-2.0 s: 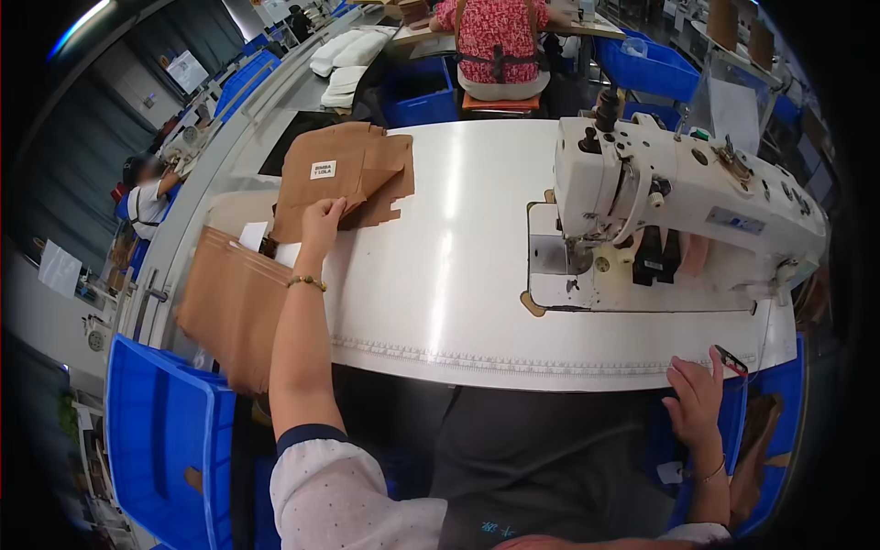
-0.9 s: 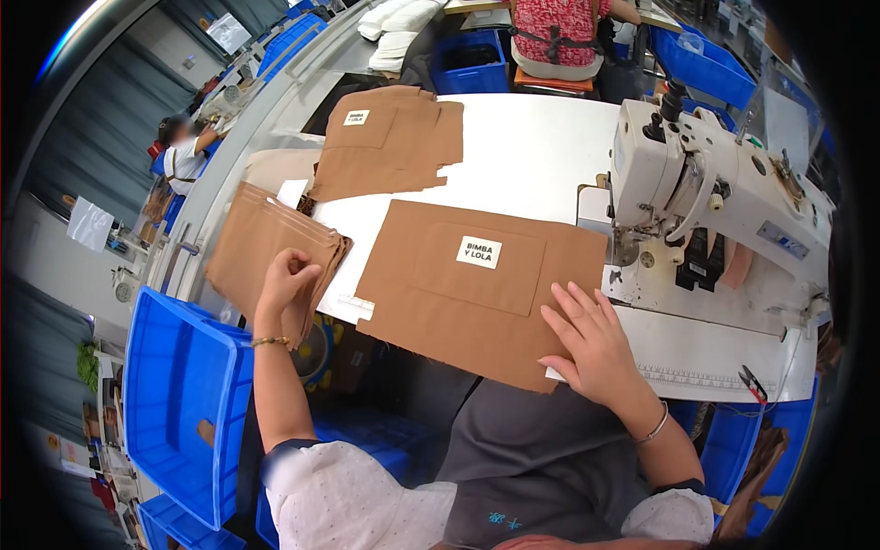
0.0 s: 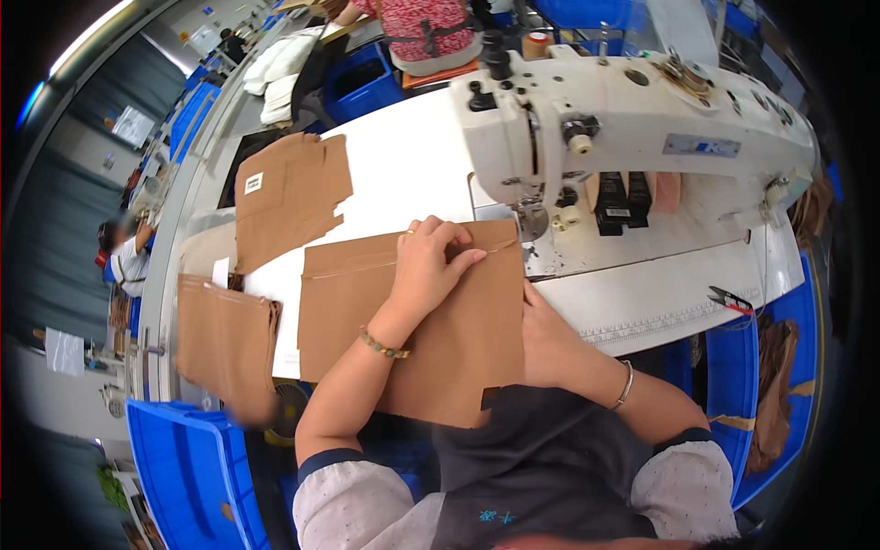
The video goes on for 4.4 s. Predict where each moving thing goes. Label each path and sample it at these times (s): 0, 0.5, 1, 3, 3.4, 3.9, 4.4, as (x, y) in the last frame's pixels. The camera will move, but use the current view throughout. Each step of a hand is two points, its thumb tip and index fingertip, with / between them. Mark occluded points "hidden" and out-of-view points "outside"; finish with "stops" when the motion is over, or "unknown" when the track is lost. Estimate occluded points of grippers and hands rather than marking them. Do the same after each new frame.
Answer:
brown fabric panel with white logo patch: (410, 316) (422, 313) (428, 313) (432, 310) (426, 321) hidden hidden
plain brown fabric panel with stitched hem: (415, 324) (445, 310) (455, 304) (458, 288) (448, 311) (450, 300) (446, 291)
left hand: (474, 253)/(460, 243) (485, 234)/(468, 219) (486, 262)/(469, 257) (504, 256)/(501, 256) (505, 248)/(501, 246) (518, 254)/(517, 260) (509, 244)/(502, 246)
right hand: (480, 362)/(466, 320) (474, 369)/(463, 339) (535, 282)/(541, 286) (509, 273)/(508, 281) (502, 320)/(503, 333) (542, 285)/(541, 281) (543, 280)/(530, 267)

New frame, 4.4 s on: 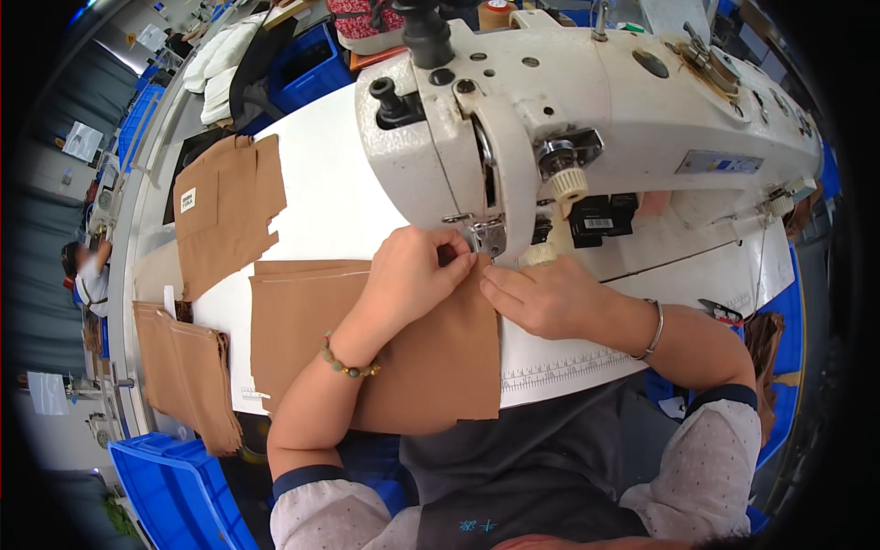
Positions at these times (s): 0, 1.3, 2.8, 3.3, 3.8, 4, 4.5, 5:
plain brown fabric panel with stitched hem: (385, 349) (385, 343) (380, 338) (377, 336) (367, 332) (364, 333) (363, 322) (365, 312)
left hand: (467, 255)/(459, 257) (472, 234)/(461, 213) (346, 270)/(332, 265) (340, 256)/(334, 256) (476, 328)/(483, 289) (478, 332)/(488, 294) (471, 296)/(480, 265) (439, 366)/(462, 351)
right hand: (508, 296)/(492, 283) (507, 273)/(511, 270) (508, 356)/(494, 342) (507, 367)/(504, 349) (510, 371)/(514, 353) (508, 368)/(518, 354) (499, 333)/(516, 328) (509, 340)/(499, 327)

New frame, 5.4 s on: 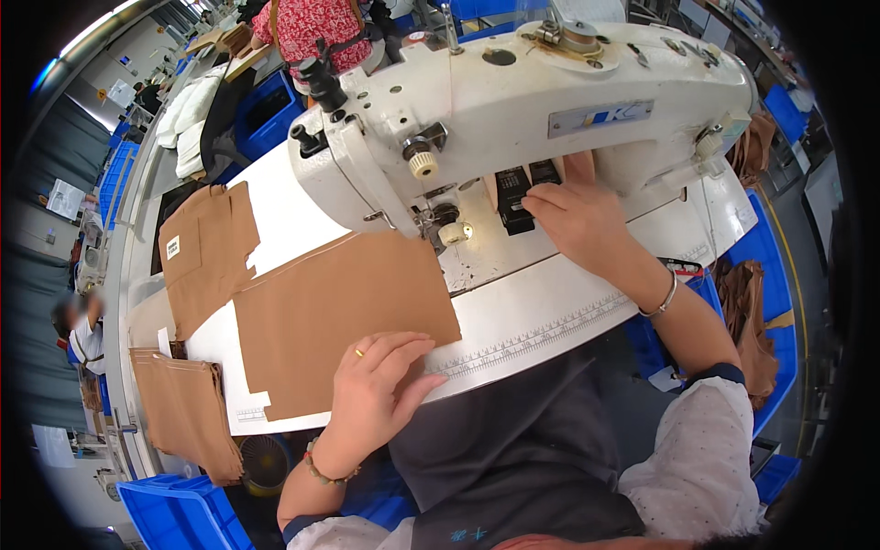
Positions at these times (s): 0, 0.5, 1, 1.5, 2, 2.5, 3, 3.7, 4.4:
plain brown fabric panel with stitched hem: (344, 319) (336, 320) (336, 320) (336, 320) (336, 320) (336, 320) (335, 319) (340, 315) (297, 306)
black care label with barcode: (514, 194) (456, 303) (431, 314) (454, 306) (428, 282) (423, 277) (420, 287) (416, 291) (413, 294)
black care label: (545, 175) (545, 175) (538, 189) (469, 286) (429, 281) (428, 266) (415, 278) hidden hidden
left hand: (439, 378)/(426, 344) (466, 305)/(477, 303) (434, 306)/(446, 296) (448, 301)/(466, 296) (413, 288)/(408, 254) (415, 291)/(411, 273) (431, 289)/(424, 275) (445, 395)/(439, 387) (414, 290)/(408, 289)
right hand: (541, 216)/(537, 207) (501, 323)/(506, 318) (557, 197)/(551, 187) (506, 321)/(504, 309) (446, 293)/(435, 275) (462, 281)/(460, 268) (461, 284)/(457, 276) (460, 333)/(457, 328) (451, 267)/(455, 261)

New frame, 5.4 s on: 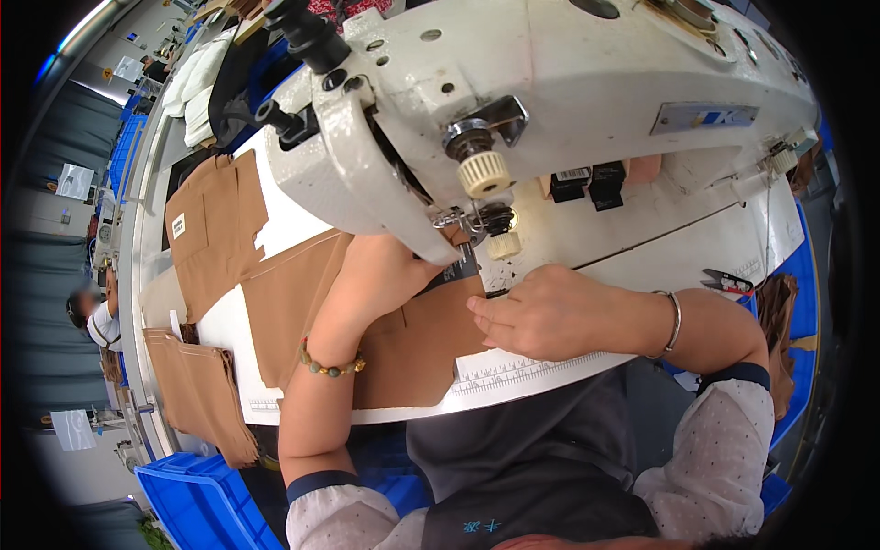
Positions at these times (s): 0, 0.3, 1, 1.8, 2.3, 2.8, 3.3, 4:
brown fabric panel with white logo patch: (399, 344) (400, 345) (378, 339) (401, 367) (383, 376) (411, 380) (413, 381) (412, 387)
plain brown fabric panel with stitched hem: (300, 296) (299, 294) (333, 255) (317, 294) (342, 301) stops
black care label with barcode: (451, 269) (446, 274) (425, 269) (458, 262) hidden hidden hidden hidden
left hand: (452, 248)/(437, 230) (459, 244)/(442, 227) (343, 277)/(323, 260) (452, 292)/(410, 273) (431, 324)/(437, 302) (407, 317)/(439, 273) (428, 312)/(447, 273) (431, 318)/(463, 274)
right hand: (497, 336)/(485, 311) (499, 312)/(497, 300) (493, 283)/(493, 277) (499, 288)/(470, 264) (498, 281)/(500, 277) (496, 281)/(496, 275) (498, 282)/(498, 276) (500, 270)/(468, 260)

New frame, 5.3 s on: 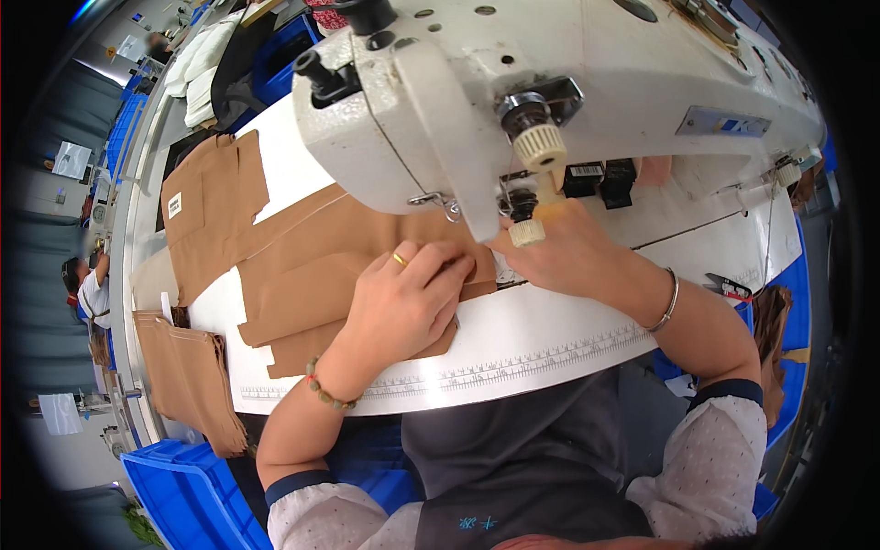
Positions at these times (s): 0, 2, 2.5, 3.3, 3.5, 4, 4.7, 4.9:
brown fabric panel with white logo patch: (314, 352) (291, 333) (289, 313) (285, 317) (381, 282) hidden hidden hidden
plain brown fabric panel with stitched hem: (337, 264) (319, 239) (309, 229) (302, 230) (314, 242) (387, 331) (399, 341) (403, 341)
left hand: (446, 289)/(469, 264) (436, 264)/(462, 250) (424, 234)/(449, 220) (409, 230)/(420, 205) (341, 257)/(334, 236) (390, 325)/(402, 300) (444, 245)/(425, 231) (447, 240)/(428, 239)
right hand: (509, 245)/(513, 241) (510, 260)/(506, 252) (509, 253)/(522, 246) (503, 260)/(506, 252) (484, 334)/(460, 322) (493, 301)/(493, 292) (498, 327)/(492, 313) (494, 317)/(492, 307)

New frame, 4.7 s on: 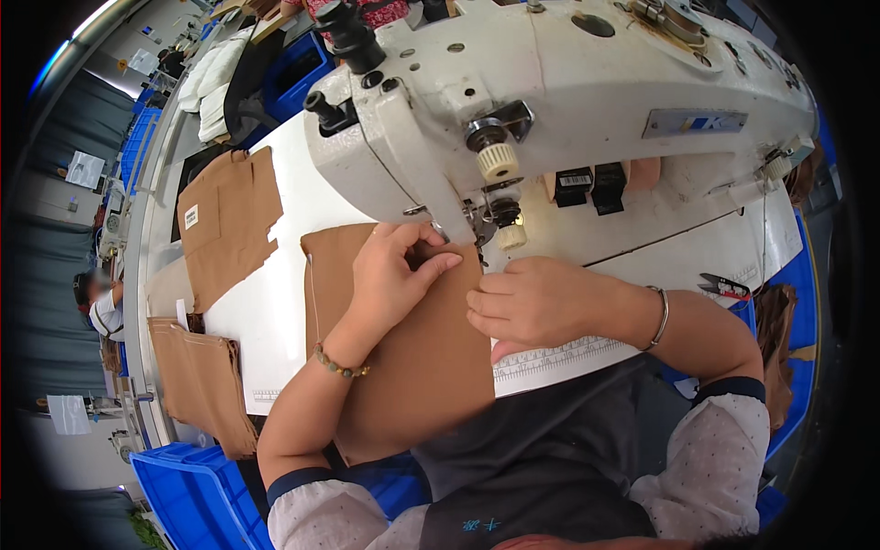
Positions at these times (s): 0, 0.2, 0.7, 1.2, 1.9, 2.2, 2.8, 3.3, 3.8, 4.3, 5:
left hand: (448, 254)/(430, 241) (451, 250)/(433, 248) (452, 251)/(435, 250) (453, 248)/(438, 246) (454, 289)/(469, 253) (451, 276)/(473, 249) (450, 285)/(465, 257) (339, 379)/(329, 388) (312, 357)/(306, 367) (331, 366)/(317, 375) (345, 374)/(317, 365)
right hand: (500, 330)/(494, 317) (496, 321)/(493, 311) (493, 337)/(479, 322) (494, 340)/(471, 322) (501, 329)/(496, 319) (500, 323)/(496, 313) (509, 325)/(486, 310) (506, 416)/(522, 397) (489, 416)/(485, 416) (472, 419)/(468, 419) (494, 424)/(484, 426)

